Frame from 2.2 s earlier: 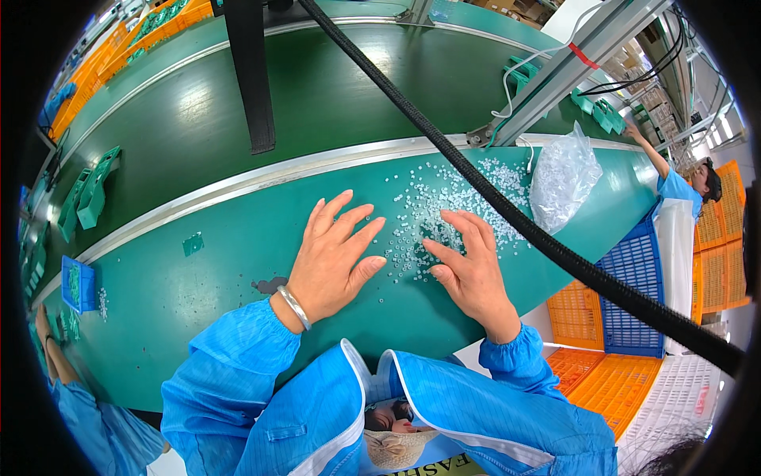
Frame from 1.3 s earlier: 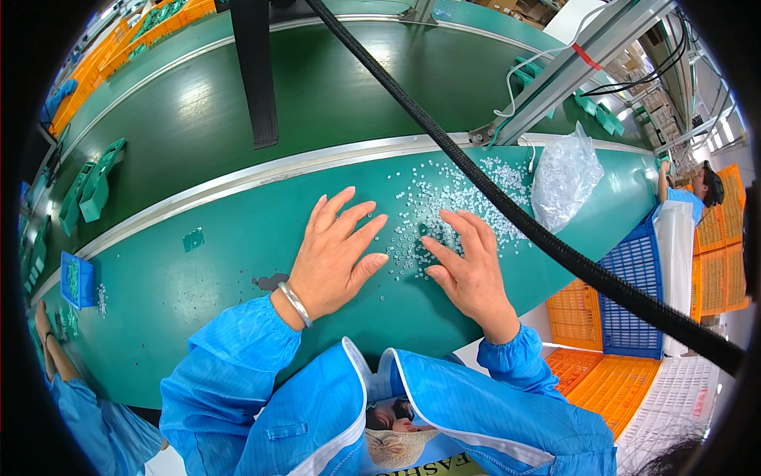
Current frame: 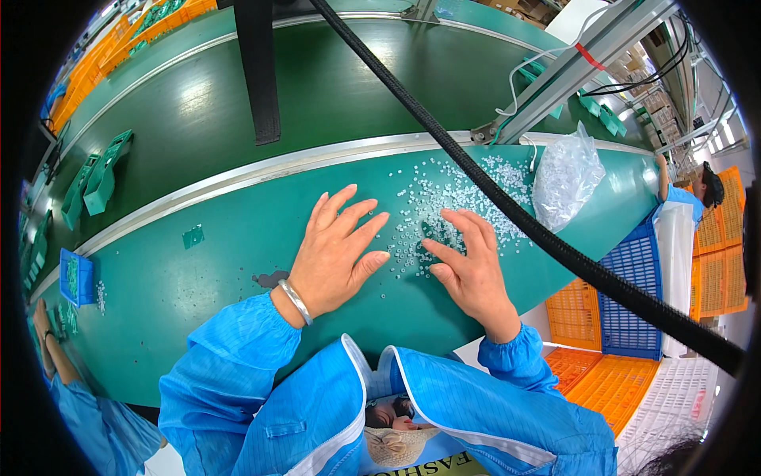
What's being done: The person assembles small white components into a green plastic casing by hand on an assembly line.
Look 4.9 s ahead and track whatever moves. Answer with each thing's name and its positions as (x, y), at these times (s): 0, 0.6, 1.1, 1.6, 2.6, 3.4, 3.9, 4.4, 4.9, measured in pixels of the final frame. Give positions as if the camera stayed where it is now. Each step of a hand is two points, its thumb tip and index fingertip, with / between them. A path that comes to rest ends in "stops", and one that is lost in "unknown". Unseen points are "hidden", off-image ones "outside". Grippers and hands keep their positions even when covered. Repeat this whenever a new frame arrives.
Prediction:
right hand: (429, 271)/(429, 246) (431, 276)/(432, 249) (436, 277)/(438, 251) (435, 283)/(437, 257) (434, 287)/(434, 263) (441, 286)/(441, 264) (437, 287)/(439, 262) (434, 290)/(436, 266) (445, 280)/(446, 257)

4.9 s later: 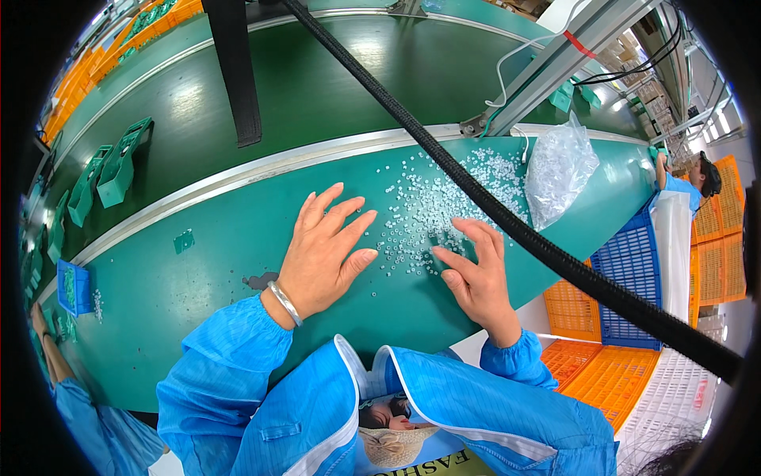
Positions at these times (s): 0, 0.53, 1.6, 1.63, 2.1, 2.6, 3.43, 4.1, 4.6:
right hand: (437, 276)/(437, 252) (430, 277)/(430, 252) (439, 271)/(440, 246) (440, 272)/(441, 247) (433, 280)/(434, 256) (432, 281)/(433, 256) (451, 262)/(451, 243) (452, 262)/(451, 241) (458, 261)/(453, 244)

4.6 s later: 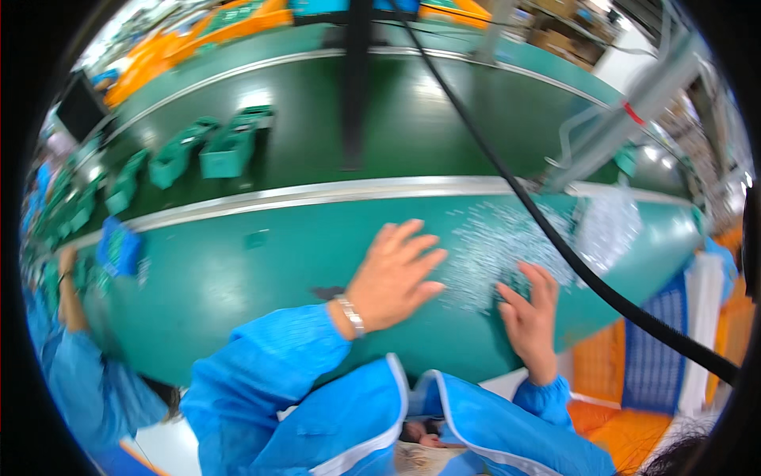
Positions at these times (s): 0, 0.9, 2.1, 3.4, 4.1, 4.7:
green plastic casing: (235, 142) (243, 177) (326, 310) (327, 330) stops
left hand: (434, 289)/(441, 253) (244, 209)/(226, 217) (338, 355)/(322, 360) (347, 371)/(324, 376) (339, 369)/(327, 374) (339, 372)/(334, 371)
right hand: (503, 304)/(502, 288) (508, 281)/(515, 272) (501, 281)/(502, 279) (367, 293)/(365, 289) (357, 299)/(351, 291) (375, 318)/(349, 297)

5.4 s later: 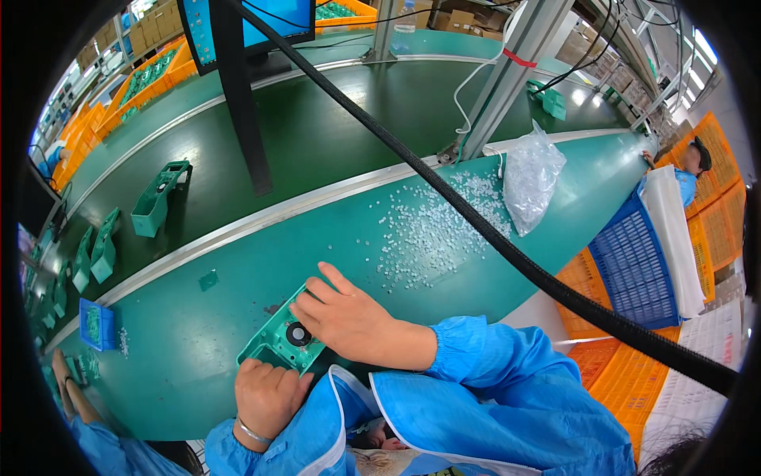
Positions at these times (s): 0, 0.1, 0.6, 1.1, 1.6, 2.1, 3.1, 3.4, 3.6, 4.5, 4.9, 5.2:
green plastic casing: (290, 338) (289, 337) (291, 335) (286, 337) (280, 344) (269, 347) (272, 351) (275, 347) (273, 349) (277, 344) (260, 312) (295, 145)
left hand: (307, 379)/(288, 390) (305, 377)/(287, 389) (307, 377)/(291, 389) (310, 380)/(292, 391) (316, 379)/(296, 394) (313, 376)/(293, 389) (317, 379)/(299, 385) (317, 377)/(300, 385) (317, 375)/(297, 388) (318, 376)/(301, 384) (295, 347)/(274, 358) (308, 171)/(288, 178)
right hand: (320, 326)/(296, 308) (319, 322)/(295, 304) (391, 198)/(392, 196) (385, 201)/(387, 200) (385, 205)/(386, 202) (325, 349)/(319, 346) (315, 317)/(311, 313) (312, 297)/(309, 291) (312, 299)/(311, 293) (307, 300)/(310, 296) (333, 274)/(321, 259) (439, 279)/(430, 265)

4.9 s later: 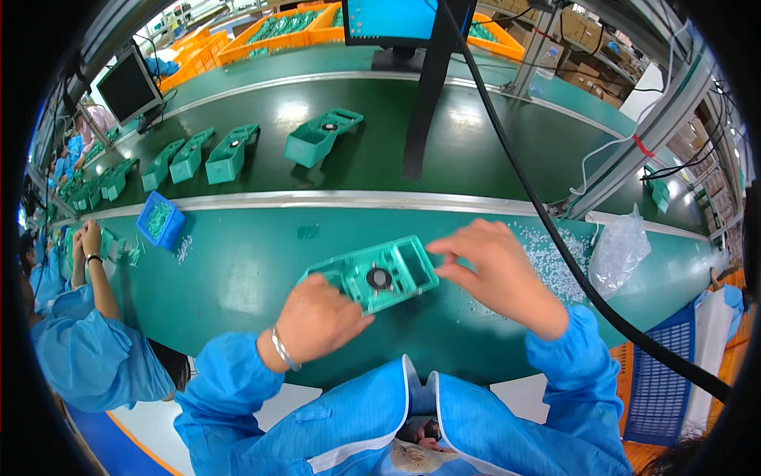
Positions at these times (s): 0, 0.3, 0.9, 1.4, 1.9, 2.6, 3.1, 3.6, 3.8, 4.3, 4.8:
green plastic casing: (370, 278) (444, 145) (459, 144) stops
green plastic casing: (321, 136) (321, 136) (345, 125) (340, 129) (331, 191) (352, 311) (351, 314) (349, 311) (353, 310) (356, 309) (349, 313)
left hand: (368, 322)/(345, 324) (438, 173)/(418, 171) (359, 143)/(355, 120) (323, 156)/(319, 143) (307, 236)/(305, 223) (361, 357)/(364, 347) (366, 358)/(368, 349) (357, 358)/(360, 351) (357, 356)/(359, 349) (356, 357)/(359, 351) (350, 357)/(352, 350)
right hand: (441, 273)/(436, 255) (521, 314)/(520, 299) (522, 242)/(523, 239) (506, 232)/(508, 232) (508, 237)/(509, 234) (391, 284)/(390, 279) (376, 281)/(376, 279) (368, 306)/(371, 293) (378, 302)/(376, 290) (445, 251)/(445, 247) (420, 279)/(420, 274)

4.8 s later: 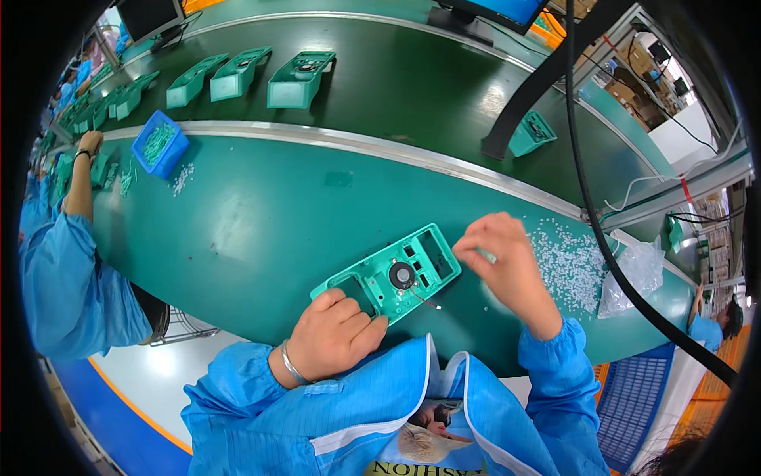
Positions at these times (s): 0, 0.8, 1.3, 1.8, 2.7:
green plastic casing: (389, 281) (388, 283) (386, 284) (388, 282) (446, 96)
left hand: (374, 328)/(380, 321) (372, 331)/(375, 323) (372, 329)/(377, 323) (369, 326)/(377, 321) (418, 95)/(421, 74)
right hand: (462, 256)/(464, 251) (418, 311)/(416, 304) (414, 308)/(414, 305) (415, 305)/(415, 299) (540, 242)/(543, 239)

